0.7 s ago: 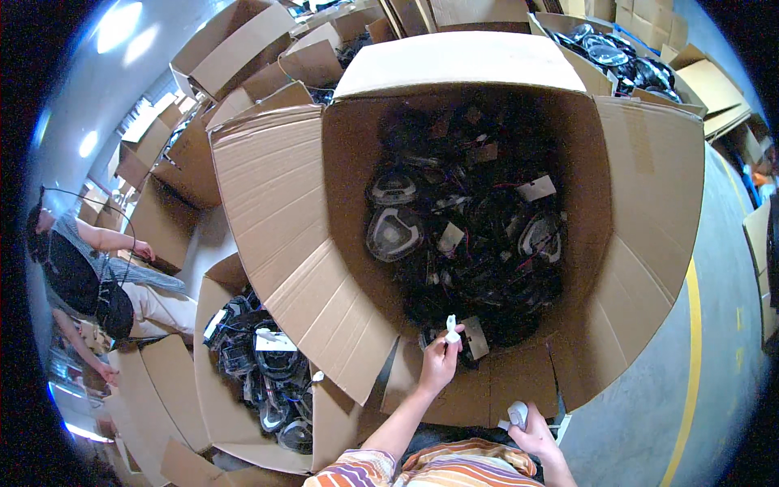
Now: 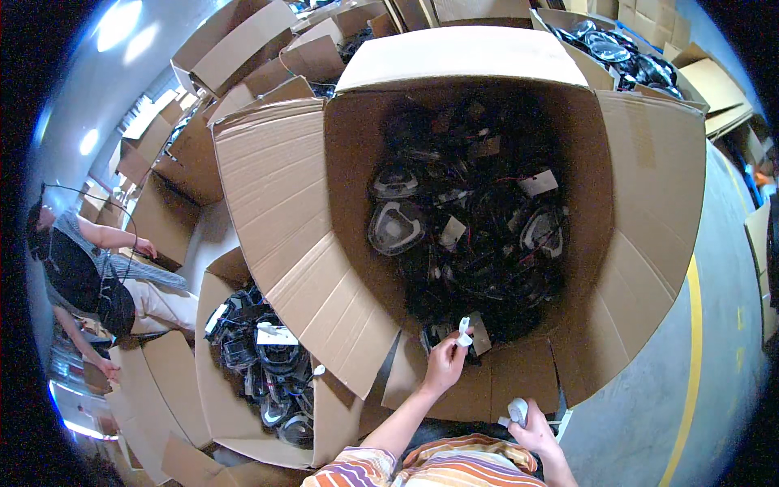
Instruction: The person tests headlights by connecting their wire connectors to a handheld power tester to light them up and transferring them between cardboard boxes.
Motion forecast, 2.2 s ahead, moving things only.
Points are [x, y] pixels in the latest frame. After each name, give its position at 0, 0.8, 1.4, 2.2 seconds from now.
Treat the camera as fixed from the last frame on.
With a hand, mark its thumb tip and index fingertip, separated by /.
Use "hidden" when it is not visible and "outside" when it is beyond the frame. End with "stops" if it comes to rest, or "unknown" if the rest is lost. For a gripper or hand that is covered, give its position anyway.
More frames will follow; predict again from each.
small white wire connector: [464, 332] [475, 340] [479, 343] [483, 344]
left hand: [465, 343]/[468, 333] [471, 352]/[475, 342] [473, 357]/[476, 343] [478, 356]/[485, 344]

